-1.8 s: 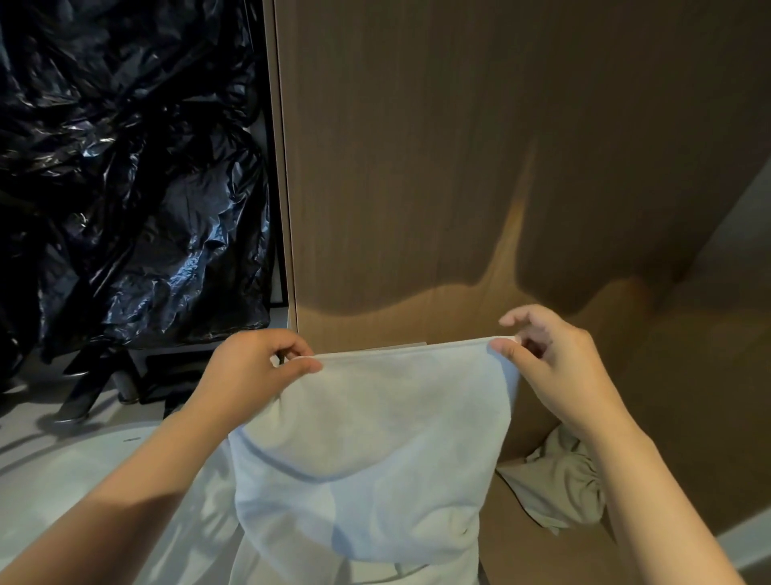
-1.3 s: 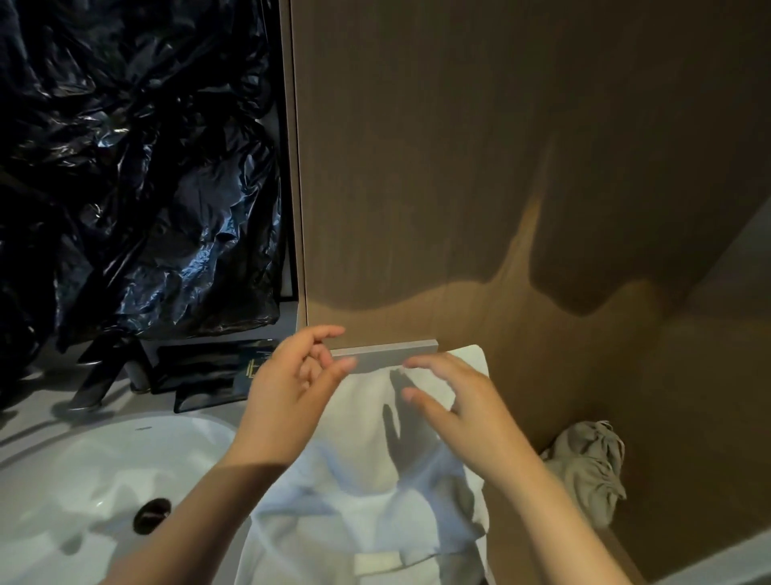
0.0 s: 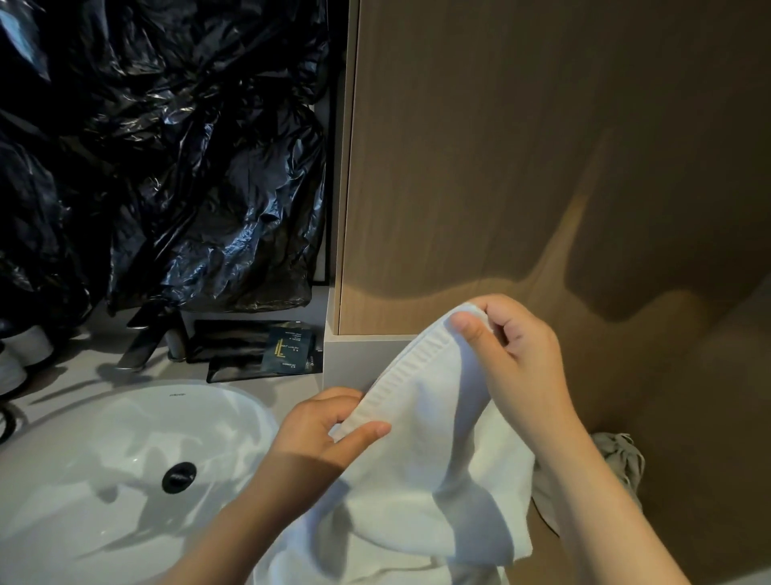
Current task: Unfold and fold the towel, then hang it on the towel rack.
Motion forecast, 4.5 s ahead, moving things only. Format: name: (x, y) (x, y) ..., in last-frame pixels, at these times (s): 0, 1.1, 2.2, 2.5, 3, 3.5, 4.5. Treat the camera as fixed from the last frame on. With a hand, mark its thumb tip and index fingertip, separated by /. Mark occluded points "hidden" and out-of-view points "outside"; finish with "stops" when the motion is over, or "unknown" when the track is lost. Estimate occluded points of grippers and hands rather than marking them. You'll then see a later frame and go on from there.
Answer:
white towel: (416, 464) (450, 413) (427, 410) (432, 430) (431, 468) (416, 485) (429, 468)
left hand: (386, 422)/(373, 438) (372, 393)/(371, 406) (352, 339)/(350, 342) (371, 355)/(349, 374) (385, 393)/(352, 411) (424, 400)/(393, 418) (384, 446)/(384, 435)
right hand: (454, 312)/(449, 327) (526, 232)/(517, 247) (606, 307)/(584, 324) (608, 331)/(586, 347) (567, 386)/(561, 401) (431, 412)/(410, 404) (475, 382)/(469, 399)

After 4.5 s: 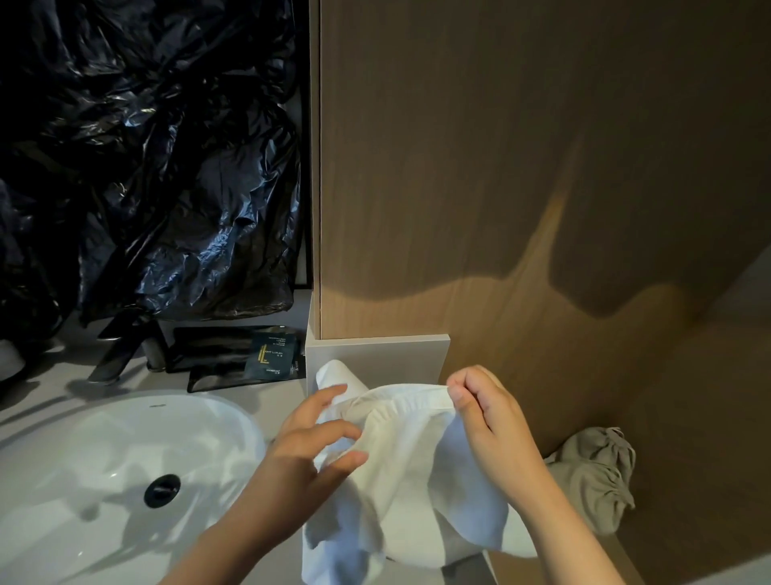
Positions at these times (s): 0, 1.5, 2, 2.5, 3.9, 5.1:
white towel: (410, 476) (438, 435) (433, 425) (421, 418) (393, 478) (381, 497)
left hand: (363, 455)/(363, 443) (309, 340)/(304, 350) (295, 309)/(310, 290) (295, 289)/(304, 308) (350, 355)/(339, 335) (338, 396)/(339, 399)
right hand: (456, 385)/(449, 403) (482, 317)/(478, 328) (477, 318)/(510, 352) (487, 311)/(514, 355) (392, 364)/(399, 381) (365, 381)/(360, 387)

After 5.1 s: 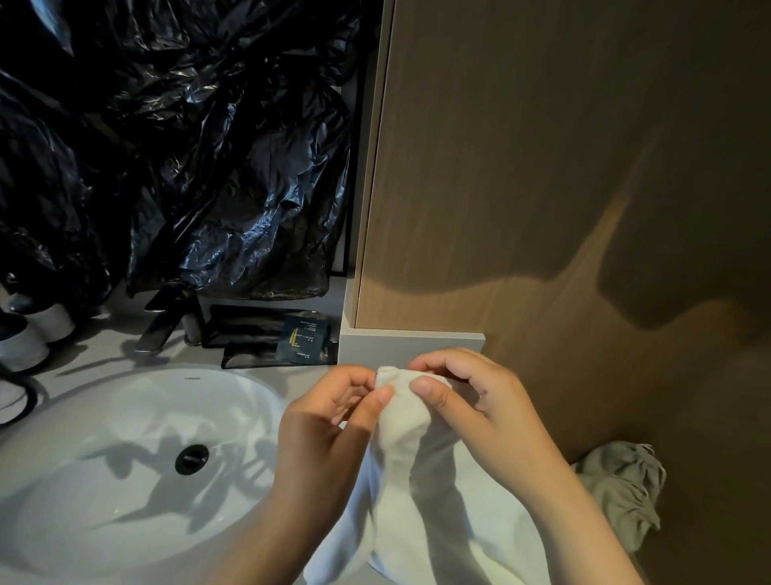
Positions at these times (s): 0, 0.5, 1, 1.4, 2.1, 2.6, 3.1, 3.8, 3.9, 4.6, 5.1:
white towel: (428, 495) (421, 500) (430, 473) (438, 467) (457, 454) (470, 437) (476, 440) (497, 437) (497, 436) (494, 424) (485, 413)
left hand: (386, 388)/(388, 391) (385, 412)/(394, 415) (364, 438)/(364, 418) (334, 417)/(333, 430) (367, 479)/(361, 477) (331, 417)/(337, 441) (375, 506)/(379, 461) (361, 477)/(365, 482) (359, 470)/(360, 475) (319, 438)/(326, 430) (302, 395)/(295, 413)
right hand: (415, 375)/(409, 381) (402, 380)/(400, 390) (456, 336)/(449, 350) (493, 319)/(482, 325) (523, 304)/(516, 320) (577, 296)/(564, 311) (572, 294)/(559, 303) (579, 286)/(563, 296) (585, 287)/(569, 297) (588, 279)/(569, 288) (606, 272)/(589, 282)

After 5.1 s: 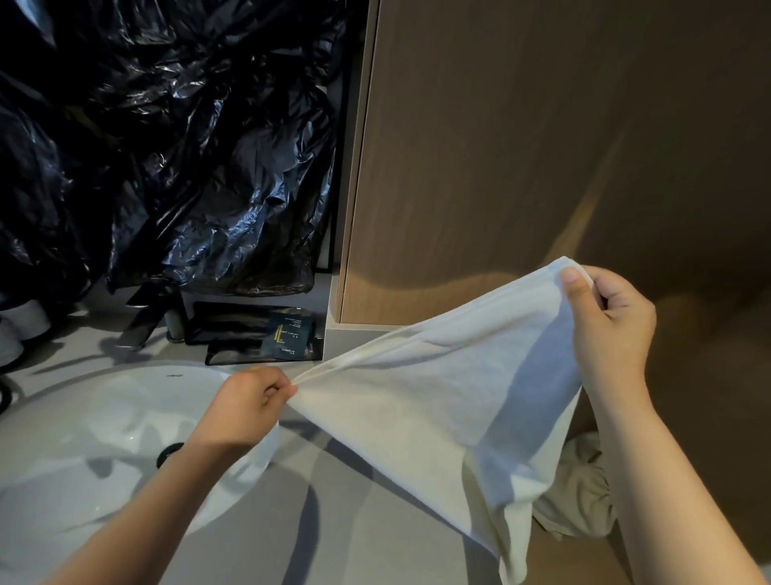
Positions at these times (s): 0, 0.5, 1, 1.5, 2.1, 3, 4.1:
white towel: (464, 398) (473, 383) (462, 381) (430, 380) (464, 346) (446, 268) (456, 278)
left hand: (288, 387)/(282, 404) (370, 363)/(360, 316) (362, 338)/(343, 352) (406, 285)/(381, 314) (350, 322)/(321, 341) (323, 98)/(298, 123) (343, 95)/(347, 91)
right hand: (574, 265)/(559, 274) (558, 213)/(545, 221) (575, 188)/(565, 214) (488, 197)/(481, 213) (579, 132)/(574, 189) (709, 114)/(674, 145) (716, 121)/(678, 158)

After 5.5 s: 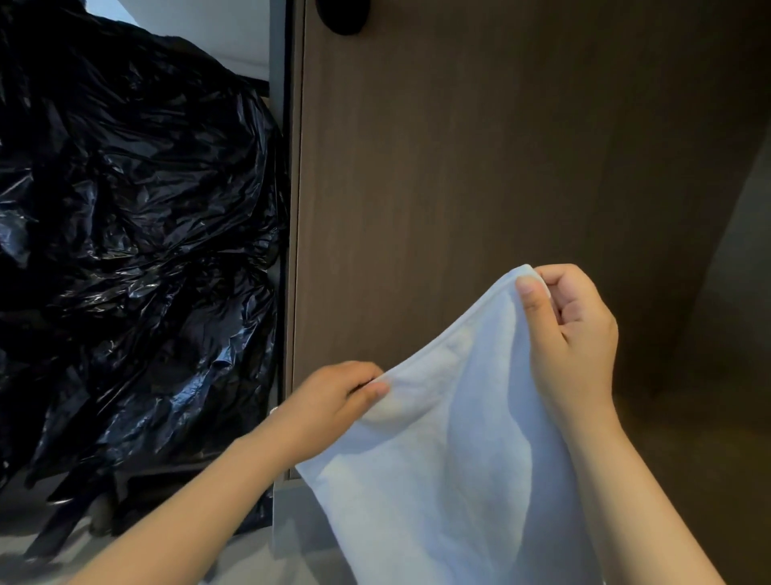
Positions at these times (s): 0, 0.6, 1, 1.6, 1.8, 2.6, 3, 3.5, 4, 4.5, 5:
white towel: (464, 452) (405, 450) (399, 457) (361, 477) (362, 474) (356, 494) (343, 520) (300, 512) (308, 442) (331, 450) (304, 486)
left hand: (387, 382)/(369, 403) (363, 322)/(357, 347) (360, 313)/(377, 324) (344, 317)/(351, 348) (388, 504)/(353, 444) (335, 363)/(355, 367) (344, 425)/(353, 413) (301, 369)/(302, 389) (324, 279)/(329, 306) (313, 317)/(356, 315) (312, 333)/(326, 320)
right hand: (525, 274)/(516, 286) (529, 290)/(525, 297) (466, 327)/(463, 332) (422, 359)/(428, 368) (426, 359)/(431, 366) (398, 351)/(380, 342) (383, 414)/(361, 386) (344, 408)/(341, 397) (330, 285)/(349, 295) (324, 309)/(353, 314) (315, 333)/(330, 345)

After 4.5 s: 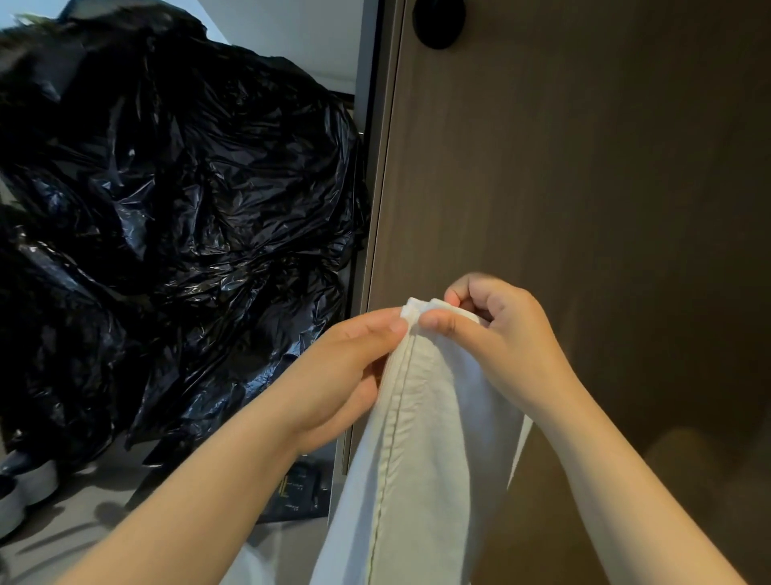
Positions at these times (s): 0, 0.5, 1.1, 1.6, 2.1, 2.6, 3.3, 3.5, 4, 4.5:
white towel: (416, 452) (393, 484) (403, 493) (431, 506) outside outside outside outside outside outside
left hand: (403, 321)/(442, 323) (400, 337)/(414, 325) (409, 380)/(415, 333) (378, 479)/(367, 497) (385, 513)/(367, 528) outside outside outside outside outside
right hand: (415, 315)/(440, 322) (412, 337)/(419, 350) (421, 336)/(431, 348) (450, 331)/(462, 344) (532, 451)/(532, 486) outside outside outside outside outside

